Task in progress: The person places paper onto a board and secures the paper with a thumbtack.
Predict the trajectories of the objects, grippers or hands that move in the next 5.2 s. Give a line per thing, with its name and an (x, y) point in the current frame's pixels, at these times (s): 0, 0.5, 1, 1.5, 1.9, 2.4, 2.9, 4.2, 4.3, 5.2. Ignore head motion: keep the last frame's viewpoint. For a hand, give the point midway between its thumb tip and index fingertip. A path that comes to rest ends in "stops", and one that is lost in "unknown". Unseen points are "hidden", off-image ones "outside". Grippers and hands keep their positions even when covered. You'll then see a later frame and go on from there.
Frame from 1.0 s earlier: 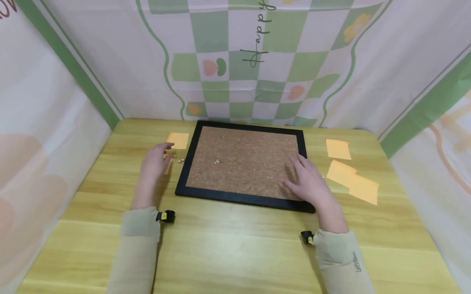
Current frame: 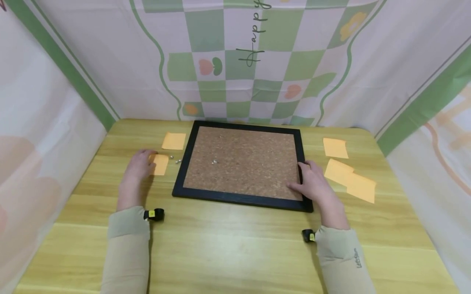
orange sticky note: (160, 165) (158, 167) (157, 165) (156, 154) (159, 153) (173, 157) (189, 162) (201, 176) stops
left hand: (165, 157) (164, 160) (162, 155) (157, 147) (160, 145) (175, 146) (194, 151) (208, 163) stops

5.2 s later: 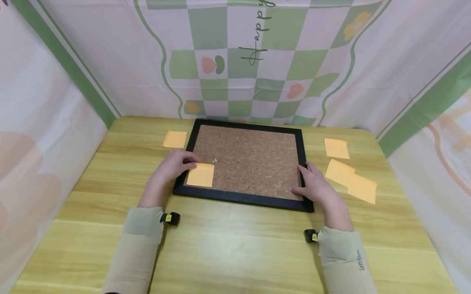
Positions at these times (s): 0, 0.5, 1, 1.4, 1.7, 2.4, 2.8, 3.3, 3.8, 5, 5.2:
left hand: (209, 164) (209, 164) (209, 165) (209, 165) (209, 165) (210, 166) (210, 166) (212, 166) (214, 167) (222, 174) (220, 173)

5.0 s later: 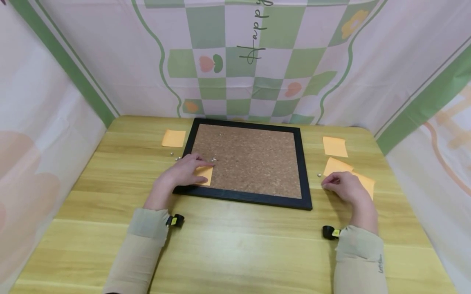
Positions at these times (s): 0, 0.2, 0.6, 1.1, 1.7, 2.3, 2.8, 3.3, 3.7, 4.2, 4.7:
metal thumbtack: (323, 186) (324, 183) (321, 177) (316, 176) (307, 175) (290, 176) (267, 174) (241, 171) (224, 168) (209, 166) (204, 164)
left hand: (221, 172) (219, 171) (214, 170) (213, 171) (210, 169) stops
right hand: (333, 185) (333, 183) (330, 181) (327, 175) (318, 177) (301, 177) (278, 174) (251, 170) (236, 166) (218, 165) (213, 164)

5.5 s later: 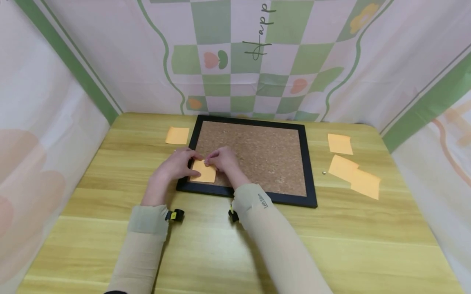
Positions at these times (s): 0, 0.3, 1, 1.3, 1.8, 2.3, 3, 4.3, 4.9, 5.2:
right hand: (216, 162) (215, 162) (215, 161) (216, 162) (217, 163) (217, 163) (217, 164) (250, 157) (297, 152) (318, 155)

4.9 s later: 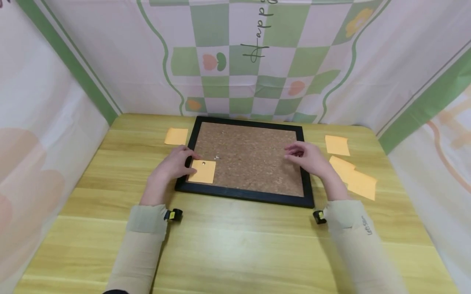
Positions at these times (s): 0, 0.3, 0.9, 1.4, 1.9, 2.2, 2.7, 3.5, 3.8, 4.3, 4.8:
orange sticky note: (362, 185) (362, 185) (362, 185) (362, 185) (359, 185) (359, 184) (358, 184) (350, 175) (338, 173) (318, 173) (290, 170)
right hand: (295, 153) (315, 156) (351, 162) (366, 170) (371, 173) (371, 174) (372, 173) (364, 162) (352, 161) (331, 161) (304, 157)

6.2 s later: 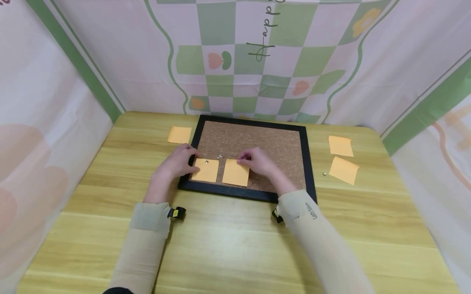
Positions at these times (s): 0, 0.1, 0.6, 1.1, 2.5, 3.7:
left hand: (210, 163) (210, 164) (210, 163) (210, 163) (231, 170) (231, 171)

